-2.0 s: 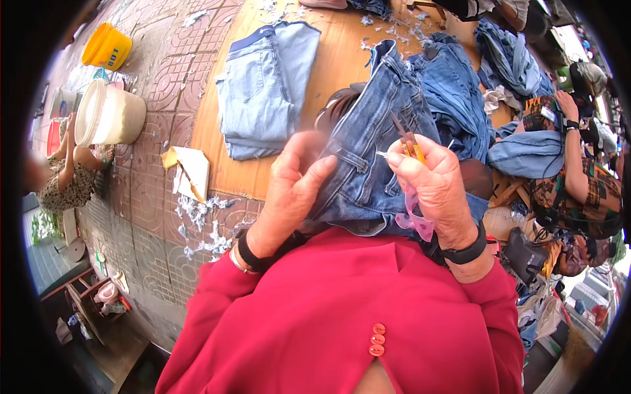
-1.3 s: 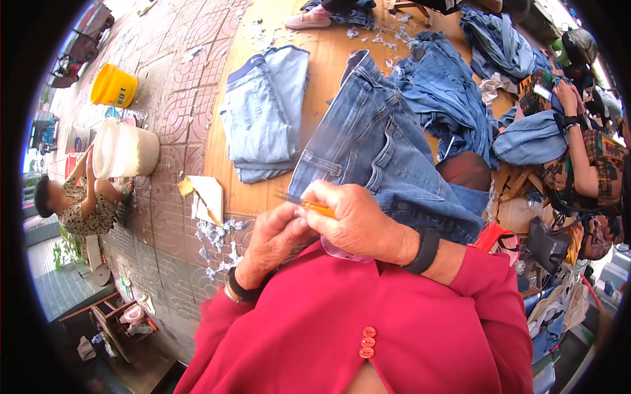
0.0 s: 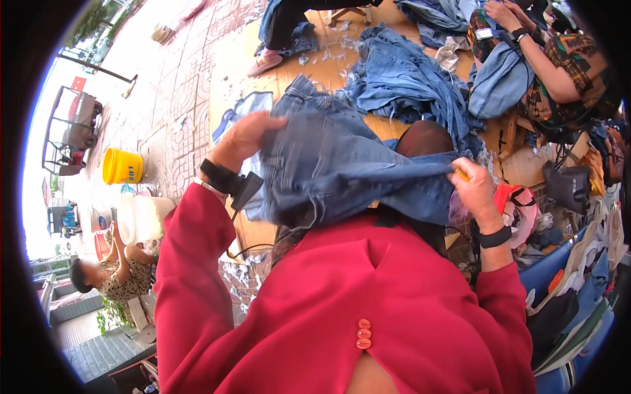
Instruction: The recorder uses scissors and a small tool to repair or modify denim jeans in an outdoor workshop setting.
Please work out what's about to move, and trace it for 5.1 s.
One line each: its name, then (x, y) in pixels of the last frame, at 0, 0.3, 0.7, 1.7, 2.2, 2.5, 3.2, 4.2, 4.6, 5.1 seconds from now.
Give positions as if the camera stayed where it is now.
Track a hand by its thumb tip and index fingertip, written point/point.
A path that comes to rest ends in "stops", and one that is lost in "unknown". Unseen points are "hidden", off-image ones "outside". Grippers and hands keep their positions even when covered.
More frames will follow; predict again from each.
blue denim jeans with pockets: (350, 167) (391, 48) (361, 111) (374, 168) (375, 168) (382, 163) (376, 164) (374, 166) (353, 160) (338, 169)
yellow thread snips with purple ribbon: (460, 173) (546, 114) (522, 160) (457, 242) hidden hidden hidden (461, 233) (469, 239) (478, 230)
left hand: (282, 117)/(288, 118) outside (251, 81)/(270, 72) (268, 335)/(270, 329) (170, 347)/(167, 340) (188, 219)/(187, 198) (209, 311)/(201, 327) (265, 183)/(276, 199) (285, 149)/(294, 143) (289, 196)/(296, 195)
right hand: (451, 175)/(453, 166) (534, 101)/(535, 98) (542, 196)/(545, 183) (445, 239)/(447, 237) (450, 243)/(446, 236) (457, 236)/(453, 227) (447, 235)/(448, 233) (454, 231)/(451, 227) (460, 237)/(460, 229) (469, 232)/(467, 221)

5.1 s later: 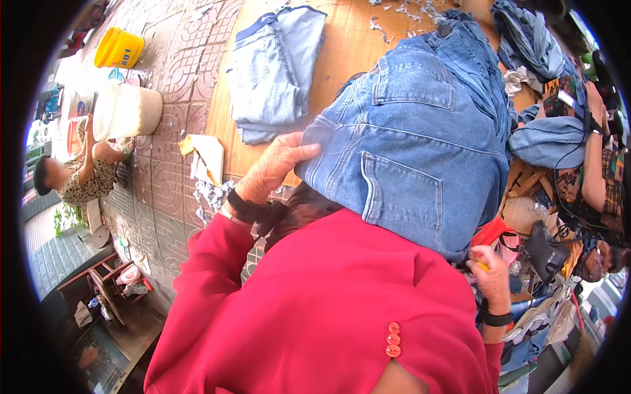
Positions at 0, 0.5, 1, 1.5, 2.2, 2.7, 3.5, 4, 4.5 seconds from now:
blue denim jeans with pockets: (409, 153) (404, 141) (404, 141) (390, 138) (382, 134) (404, 132) (414, 140) stops
yellow thread snips with purple ribbon: (481, 264) (376, 195) (378, 196) (358, 149) (393, 129) (425, 169) (391, 165) (389, 163) (400, 168)
left hand: (320, 146)/(327, 146) (309, 143)/(307, 140) (333, 141)/(330, 147) (304, 131)/(305, 137) (299, 133)/(302, 131) (367, 169)/(370, 150) (363, 148)/(362, 147) (363, 148)/(360, 145) (357, 157)/(359, 148)
right hand: (473, 261)/(477, 252) (370, 202)/(365, 190) (374, 202)/(369, 189) (351, 161)/(365, 147) (381, 134)/(392, 132) (416, 173)/(427, 167) (385, 176)/(399, 164) (385, 173)/(395, 160) (394, 180)/(406, 166)

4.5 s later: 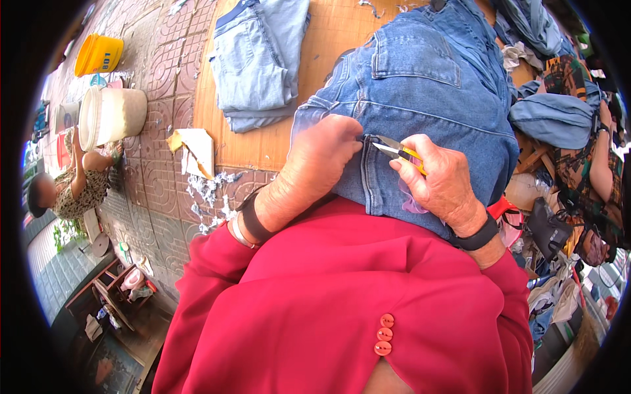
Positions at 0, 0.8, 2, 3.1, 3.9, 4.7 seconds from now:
yellow thread snips with purple ribbon: (402, 152) (394, 152) (407, 157) (421, 149) (418, 140) (412, 131)
left hand: (354, 141)/(356, 132) (355, 140)/(353, 137) (348, 142)/(350, 134) (263, 159)/(261, 158) (361, 115)/(352, 110) (357, 106)/(354, 106)
right hand: (396, 164)/(408, 149) (391, 163)/(402, 150) (399, 169)/(413, 153) (409, 159)/(420, 148) (409, 149)/(422, 140) (401, 139)/(416, 129)

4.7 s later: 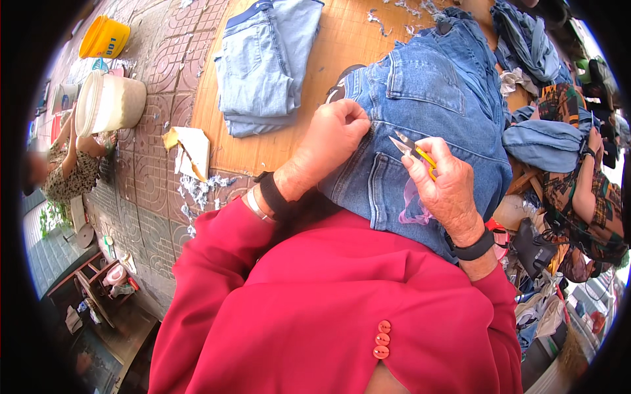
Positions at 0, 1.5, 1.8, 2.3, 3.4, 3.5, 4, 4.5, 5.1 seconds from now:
blue denim jeans with pockets: (419, 133) (408, 140) (408, 140) (414, 135) (395, 166) (400, 161) (413, 159) (399, 157) (396, 153)
yellow thread snips with purple ribbon: (416, 152) (458, 159) (477, 153) (474, 158) (452, 216) (434, 209) (433, 204) (439, 198) (394, 183)
left hand: (365, 123)/(362, 123) (247, 152)/(249, 151) (302, 104)/(312, 112) (328, 104)/(336, 102) (274, 193)/(288, 159) (275, 190)/(295, 158) (328, 87)/(329, 90) (298, 106)/(304, 90) (338, 152)/(336, 143)
right hand: (406, 159)/(420, 150) (447, 167)/(457, 160) (466, 157)/(477, 143) (470, 160)/(477, 154) (441, 216)/(447, 207) (434, 211)/(439, 203) (433, 207)/(437, 199) (429, 196)/(434, 184) (391, 186)/(389, 172)

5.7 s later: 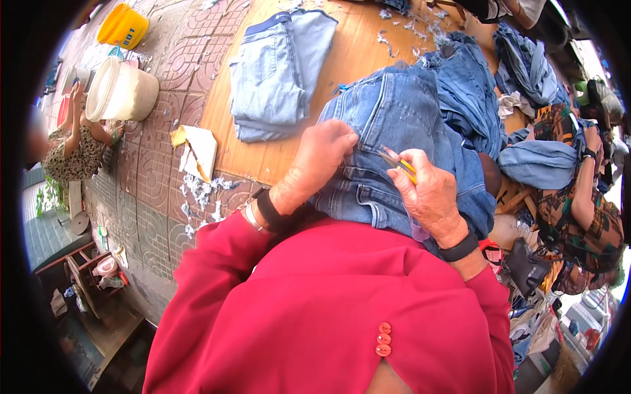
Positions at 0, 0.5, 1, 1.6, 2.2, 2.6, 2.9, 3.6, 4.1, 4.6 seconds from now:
blue denim jeans with pockets: (399, 148) (422, 131) (407, 156) (407, 156) (407, 156) (407, 156) (407, 156) (404, 150) (407, 145) (400, 152)
yellow thread snips with purple ribbon: (401, 164) (369, 154) (380, 153) (395, 146) (408, 153) (416, 158) (418, 165) (404, 163) (390, 158) (409, 160)
left hand: (354, 136)/(352, 141) (352, 142)/(348, 145) (263, 129)/(264, 133) (223, 150)/(224, 143) unknown
right hand: (389, 174)/(404, 161) (368, 165)/(379, 161) (372, 160)/(377, 154) (385, 148)/(393, 143) (410, 160)/(414, 159) (414, 164)/(418, 163) (412, 167)/(418, 165) (394, 170)/(408, 161) (384, 169)/(395, 157) (398, 163)/(409, 157)

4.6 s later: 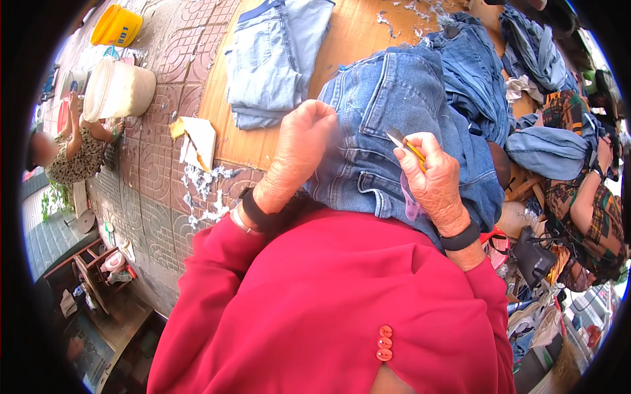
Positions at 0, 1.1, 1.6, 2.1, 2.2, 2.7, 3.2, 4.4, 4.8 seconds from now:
blue denim jeans with pockets: (399, 138) (400, 130) (405, 128) (405, 127) (405, 127) (405, 127) (406, 127) (380, 139) (377, 139)
yellow thread snips with purple ribbon: (409, 147) (391, 141) (382, 139) (387, 135) (390, 141) (379, 143) (379, 141) (448, 147) (444, 148)
left hand: (334, 117)/(337, 119) (354, 126)/(352, 127) (354, 129)/(352, 128) (353, 129)/(351, 128) (353, 129)/(351, 128) (353, 129)/(351, 128) (355, 128)/(353, 127) (313, 108)/(314, 99) (329, 105)/(328, 108)
right hand: (397, 151)/(409, 144) (381, 151)/(396, 141) (377, 148)/(391, 142) (378, 144)/(392, 140) (382, 148)/(396, 142) (374, 155)/(388, 147) (374, 154)/(385, 144) (446, 153)/(449, 150) (441, 155)/(446, 152)

